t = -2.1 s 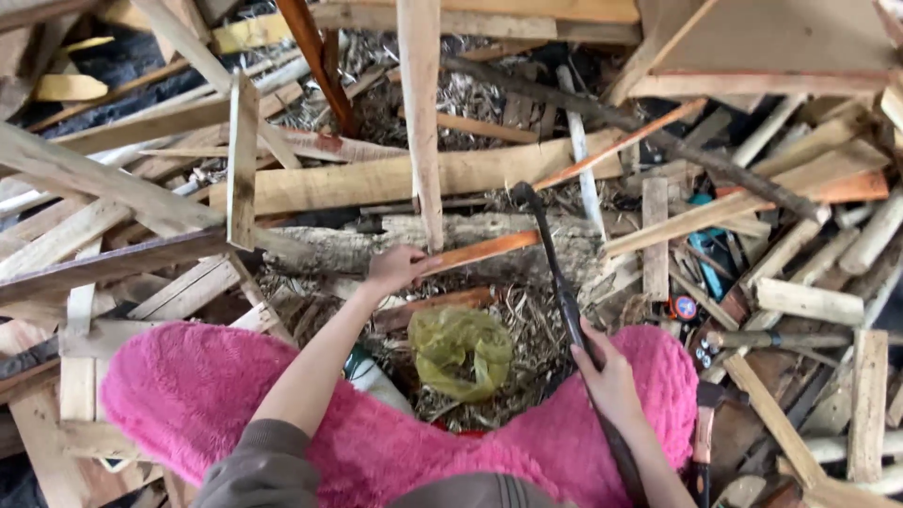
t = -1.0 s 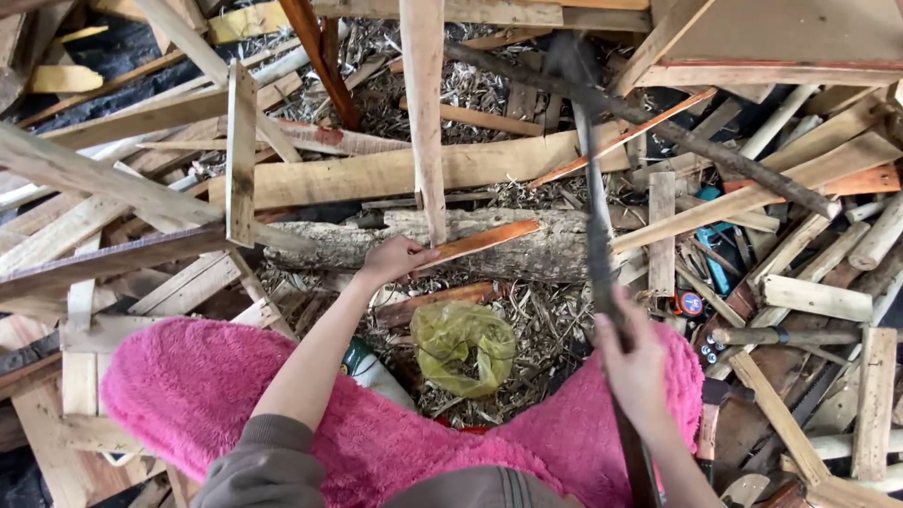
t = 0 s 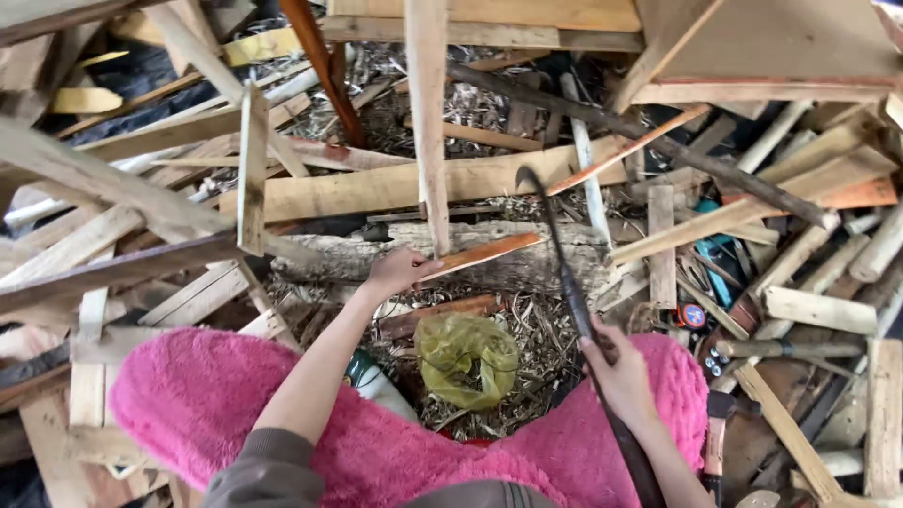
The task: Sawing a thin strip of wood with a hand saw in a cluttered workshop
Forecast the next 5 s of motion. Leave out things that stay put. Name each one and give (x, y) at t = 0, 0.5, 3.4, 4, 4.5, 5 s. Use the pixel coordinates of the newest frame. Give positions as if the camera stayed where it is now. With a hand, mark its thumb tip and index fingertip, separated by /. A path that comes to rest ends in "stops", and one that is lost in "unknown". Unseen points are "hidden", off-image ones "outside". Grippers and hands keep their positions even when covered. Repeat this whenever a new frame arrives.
thin orange-faced wood strip: (477, 254) (475, 250) (522, 200) (480, 249) stops
long-handled black billhook: (583, 325) (576, 330) (614, 331) (583, 315) (588, 324) (590, 316)
left hand: (440, 260)/(428, 271) (447, 265)/(421, 272) (475, 249)/(500, 286) (451, 279)/(442, 297) (447, 278)/(433, 288) (451, 283)/(435, 294)
right hand: (587, 339)/(589, 320) (576, 349)/(583, 322) outside (575, 351)/(593, 298) (588, 358)/(594, 314) (581, 347)/(587, 306)

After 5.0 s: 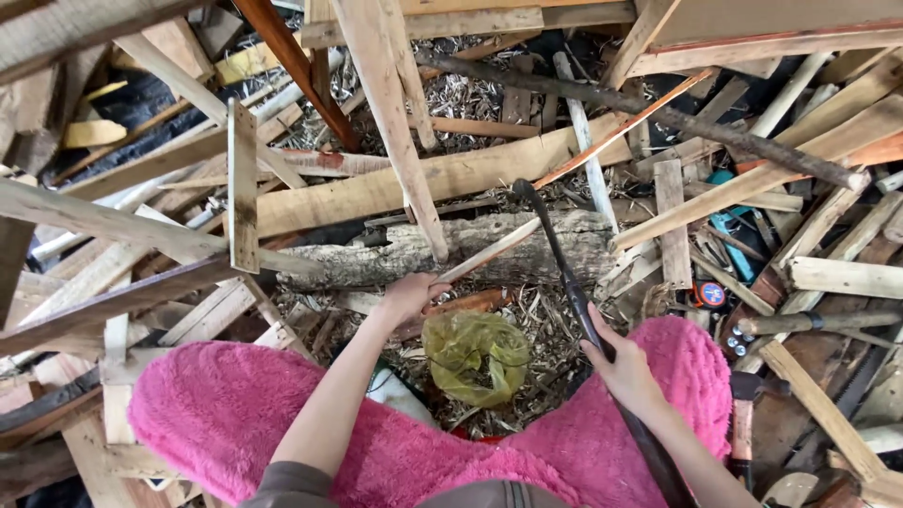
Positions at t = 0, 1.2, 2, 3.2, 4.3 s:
thin orange-faced wood strip: (483, 255) (478, 258) (477, 263) (475, 266) (551, 228)
long-handled black billhook: (587, 317) (585, 318) (619, 299) (613, 306) (594, 324)
left hand: (449, 291)/(434, 303) (444, 290)/(431, 302) (439, 292)/(427, 297) (443, 285)/(426, 305) (535, 301)/(541, 280)
right hand: (581, 349)/(584, 307) (590, 345)/(589, 314) (619, 332)/(631, 286) (609, 345)/(623, 300) (552, 359)/(529, 327)

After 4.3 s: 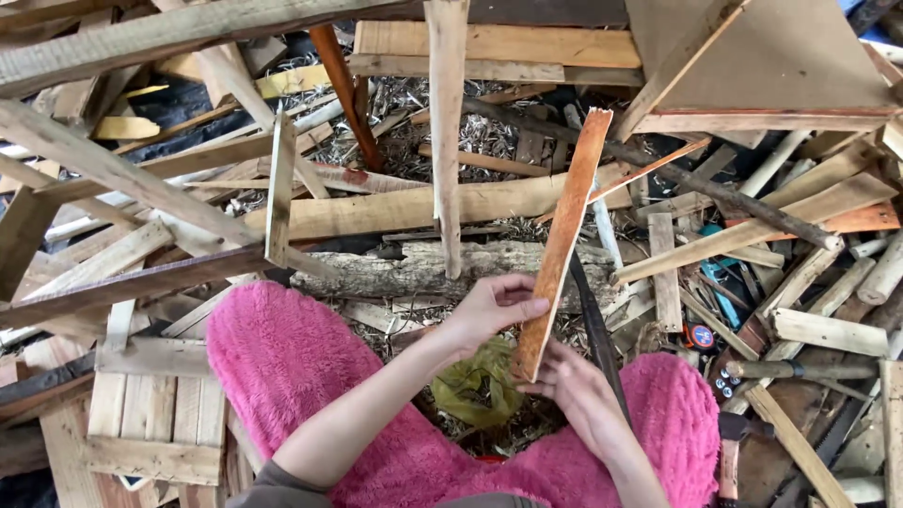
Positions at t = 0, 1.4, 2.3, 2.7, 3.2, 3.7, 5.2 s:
thin orange-faced wood strip: (562, 247) (531, 233) (552, 231) (547, 227) (545, 230) (538, 225) (541, 223)
long-handled black billhook: (598, 339) (596, 339) (605, 340) (588, 344) (576, 354) (573, 352) (566, 353)
left hand: (545, 313)/(550, 295) (520, 219)/(522, 213) (550, 225)/(537, 216) (540, 215)/(528, 207) (541, 219)/(531, 209) (533, 211)/(518, 204) (541, 209)/(519, 209)
right hand: (558, 370)/(536, 340) (585, 369)/(610, 351) (594, 363)/(618, 307) (584, 365)/(590, 332) (571, 370)/(569, 372) (565, 360)/(566, 373) (553, 360)/(557, 385)

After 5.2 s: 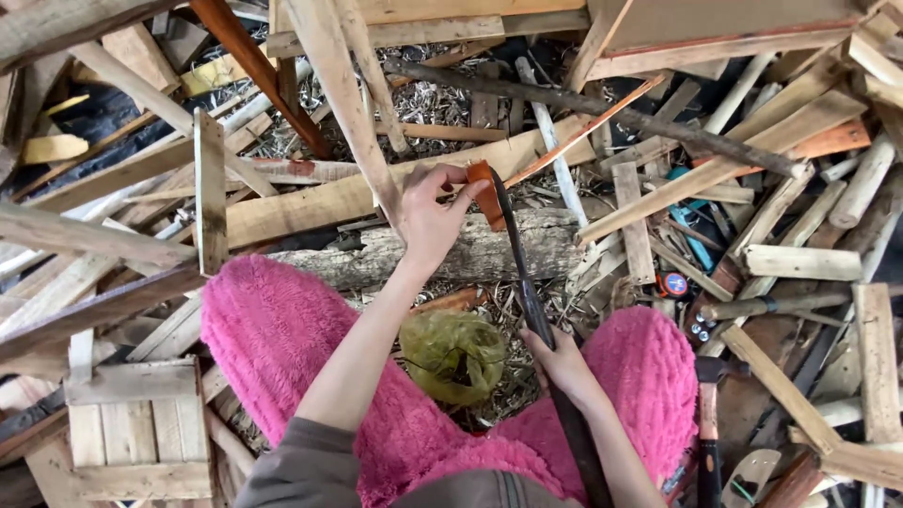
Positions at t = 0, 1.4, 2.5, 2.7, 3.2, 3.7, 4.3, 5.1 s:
thin orange-faced wood strip: (488, 196) (490, 191) (491, 192) (490, 192) (488, 192) (492, 191) (493, 191) (491, 300)
long-handled black billhook: (539, 325) (546, 309) (544, 310) (547, 314) (544, 303) (558, 308) (570, 300) (509, 362)
left hand: (486, 181)/(464, 184) (490, 172)/(473, 171) (488, 181)/(472, 181) (483, 175)/(467, 179) (482, 178)/(465, 181) (485, 173)/(469, 177) (479, 175)/(462, 175) (468, 181)/(464, 190)
right hand: (527, 333)/(534, 357) (531, 312)/(539, 330) (518, 317)/(530, 330) (531, 325)/(536, 331) (529, 326)/(534, 332) (534, 327)/(537, 338) (537, 326)/(538, 333) (588, 273)/(533, 280)

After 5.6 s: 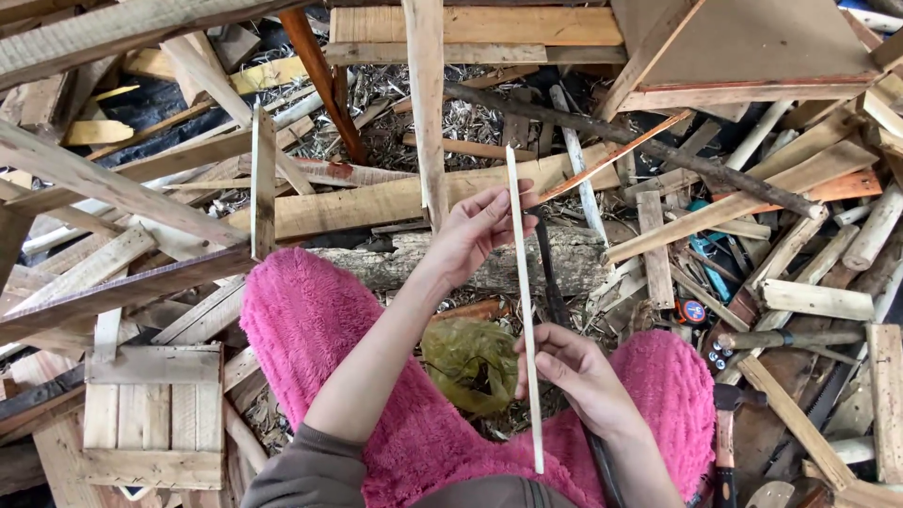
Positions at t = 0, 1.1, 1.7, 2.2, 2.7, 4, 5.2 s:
thin orange-faced wood strip: (523, 303) (620, 298) (597, 254) (512, 222) (525, 205) (539, 212) (559, 227)
long-handled black billhook: (559, 316) (559, 316) (586, 334) (597, 328) (584, 323) (592, 321) (584, 307)
left hand: (505, 198)/(526, 184) (555, 284)/(581, 238) (540, 247)/(542, 243) (514, 221)/(493, 219) (526, 198)/(508, 182) (541, 209)/(526, 192) (561, 225)/(543, 213)
right hand: (533, 362)/(516, 348) (603, 316)/(604, 309) (549, 320)/(583, 303) (572, 350)/(576, 342) (565, 373)/(582, 350) (569, 376)/(587, 366) (562, 361)/(575, 350)

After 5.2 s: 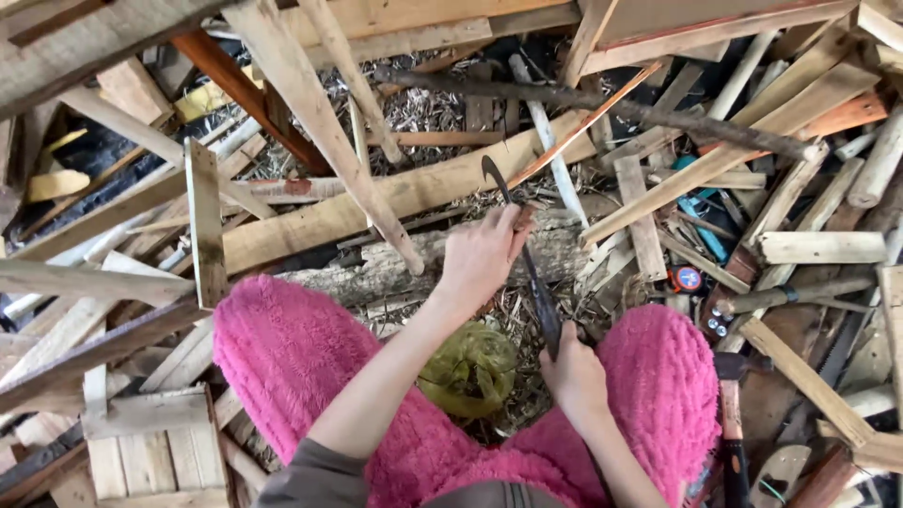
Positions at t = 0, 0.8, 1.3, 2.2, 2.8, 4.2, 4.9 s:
thin orange-faced wood strip: (523, 222) (479, 210) (450, 332) (438, 303) (523, 339) (449, 254) (482, 205)
long-handled black billhook: (549, 317) (548, 319) (550, 312) (552, 314) hidden (511, 253) (511, 253)
left hand: (525, 219)/(505, 208) (455, 198)/(447, 204) (397, 194)/(427, 202) (502, 239)/(549, 228) (506, 237)/(512, 235) (347, 217)/(318, 192) (4, 204)/outside
right hand: (550, 354)/(563, 341) (544, 341)/(558, 338) (543, 336)/(561, 332) (547, 334)/(573, 319) (524, 340)/(514, 309) (529, 298)/(530, 278) (529, 303)/(522, 295)

